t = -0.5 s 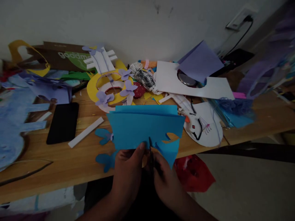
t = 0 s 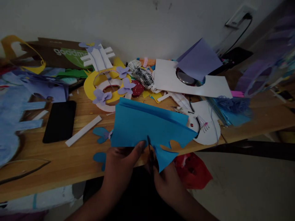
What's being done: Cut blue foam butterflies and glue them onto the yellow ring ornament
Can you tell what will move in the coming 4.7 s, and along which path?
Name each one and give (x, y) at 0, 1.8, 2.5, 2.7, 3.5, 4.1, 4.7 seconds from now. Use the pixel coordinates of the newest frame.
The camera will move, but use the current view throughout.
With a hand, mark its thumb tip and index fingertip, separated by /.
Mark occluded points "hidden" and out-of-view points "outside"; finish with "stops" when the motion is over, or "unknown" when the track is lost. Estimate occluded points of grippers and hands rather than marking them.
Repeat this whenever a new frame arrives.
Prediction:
folded blue sheet: (150, 130) (145, 118) (146, 129) (142, 128) (157, 139) (167, 147) (159, 146)
black-handled scissors: (151, 156) (161, 178) (150, 167) (150, 167) (152, 160) (156, 163) (158, 169)
left hand: (144, 142)/(143, 147) (137, 132)/(138, 134) (131, 139)/(136, 143) (131, 139)/(135, 143) (137, 143)/(139, 151) (139, 146)/(143, 155) (133, 140)/(135, 144)
right hand: (151, 164)/(147, 144) (161, 198)/(164, 202) (147, 178)/(154, 185) (149, 179)/(151, 182) (149, 168)/(146, 160) (157, 169)/(152, 165) (157, 166)/(151, 164)

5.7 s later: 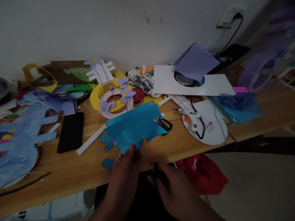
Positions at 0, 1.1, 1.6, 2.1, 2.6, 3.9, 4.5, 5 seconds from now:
folded blue sheet: (135, 125) (139, 132) (143, 134) (147, 135) (149, 134) (156, 140) (146, 135) (155, 142)
black-handled scissors: (154, 168) (153, 164) (152, 165) (153, 167) (152, 162) (157, 165) (156, 169) (168, 164)
left hand: (134, 142)/(135, 142) (137, 146)/(133, 151) (142, 146)/(139, 154) (140, 147)/(138, 156) (142, 145)/(142, 151) (144, 151)/(144, 156) (134, 140)/(133, 146) (140, 146)/(141, 151)
right hand: (155, 177)/(152, 176) (155, 173)/(153, 170) (155, 173)/(153, 172) (155, 173)/(149, 170) (155, 172)/(146, 162) (161, 173)/(151, 165) (160, 183)/(156, 180) (171, 172)/(178, 176)

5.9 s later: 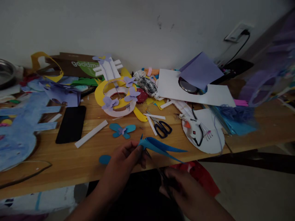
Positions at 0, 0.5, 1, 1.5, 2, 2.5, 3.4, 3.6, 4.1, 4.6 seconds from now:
folded blue sheet: (160, 148) (158, 149) (158, 147) (152, 139) (159, 138) (161, 152) (162, 137) stops
black-handled scissors: (162, 176) (161, 170) (162, 167) (166, 170) (170, 166) (171, 180) (133, 161) (135, 159) (141, 152) (148, 151)
small blue butterfly cutout: hidden hidden (143, 149) (145, 151) (154, 148) (134, 142) (123, 169) (120, 169) (89, 161) (90, 158)
left hand: (144, 144)/(144, 152) (147, 152)/(147, 159) (151, 149)/(149, 158) (150, 154)/(153, 158) (159, 150)/(163, 155) (142, 141)/(138, 149) (124, 156)/(119, 169) (120, 162)/(117, 174) (88, 156)/(86, 166) (86, 164)/(84, 156)
right hand: (161, 187)/(164, 190) (160, 179)/(153, 171) (163, 175)/(155, 167) (168, 177)/(161, 170) (170, 173)/(164, 170) (162, 182)/(157, 178) (124, 175)/(128, 162) (120, 169)/(127, 163) (137, 154)/(140, 155) (156, 155)/(152, 155)

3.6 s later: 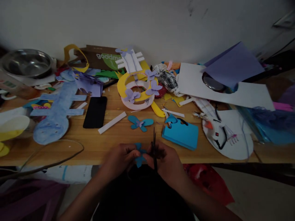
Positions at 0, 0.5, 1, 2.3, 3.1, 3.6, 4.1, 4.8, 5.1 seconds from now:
black-handled scissors: (154, 150) (157, 145) (163, 145) (159, 139) stops
white hot glue gun: (214, 128) (214, 128) (214, 128) (235, 121) (162, 141) (161, 143) (162, 139) (161, 142) (161, 142)
small blue butterfly cutout: (139, 157) (111, 146) (111, 143) (107, 147) stops
left hand: (140, 151)/(136, 161) (111, 141)/(109, 150) (108, 148)/(106, 140) (138, 166)/(135, 150) (153, 175)/(152, 150) stops
right hand: (142, 157)/(147, 153) (154, 146)/(156, 148) (173, 150)/(168, 149) (214, 132)/(219, 139) (164, 148)/(164, 146) (163, 150)/(165, 149) (163, 145)/(166, 143) (162, 148)/(165, 148) (164, 146)/(166, 146)

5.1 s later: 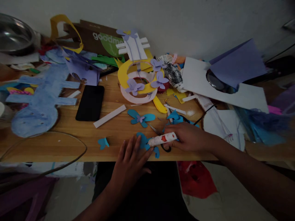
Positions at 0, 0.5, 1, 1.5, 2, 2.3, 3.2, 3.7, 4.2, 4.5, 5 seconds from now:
white hot glue gun: (164, 139) (166, 135) (208, 120) (206, 126) stops
large plain blue butterfly: (146, 142) (146, 142) (132, 141) (134, 140) stops
tiny blue cutout: (157, 153) (157, 153) (157, 153) (157, 153) (159, 149) (146, 158) (139, 157) (144, 156) (140, 154) (138, 145) (136, 139)
left hand: (151, 171)/(154, 147) (150, 171)/(154, 147) (142, 168)/(141, 147) (144, 168)/(144, 148) (139, 177)/(144, 166) (146, 162)/(145, 159) (142, 166)/(140, 155) (137, 159)/(136, 158) (137, 157)/(140, 155) (131, 148)/(133, 144) (130, 143)/(134, 139)
right hand: (167, 143)/(169, 144) (165, 140)/(166, 139) (210, 118)/(208, 130) (155, 156)/(158, 150) (161, 150)/(157, 150) (147, 163)/(143, 155) (139, 158)/(141, 154) (143, 157)/(146, 161) (139, 158)/(142, 160) (140, 148)/(141, 146) (139, 144)/(134, 144)

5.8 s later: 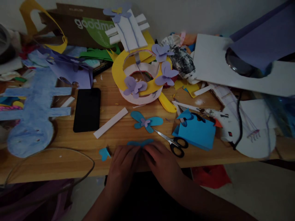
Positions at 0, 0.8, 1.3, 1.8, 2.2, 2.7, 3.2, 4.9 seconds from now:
large plain blue butterfly: (141, 144) (141, 144) (141, 144) (142, 147) (144, 149) (149, 126) (145, 124) (155, 153)
blue butterfly with purple center: (147, 122) (147, 122) (147, 122) (147, 122) (147, 122) (147, 122) (141, 120) (111, 99)
tiny blue cutout: (142, 148) (141, 149) (141, 149) (145, 152) (146, 152) (149, 126) (147, 126) (159, 157)
left hand: (135, 156)/(141, 148) (129, 165)/(135, 153) (132, 153)/(125, 138) (133, 151)/(135, 148) (132, 170)/(141, 165) (128, 143)/(133, 135) (133, 131)/(137, 121) (102, 103)/(103, 97)
right hand: (146, 153)/(141, 153) (152, 157)/(143, 151) (162, 156)/(157, 149) (156, 149)/(152, 143) (161, 161)/(154, 159) (160, 125)/(165, 115) (155, 136)/(156, 127) (158, 169)/(158, 154)

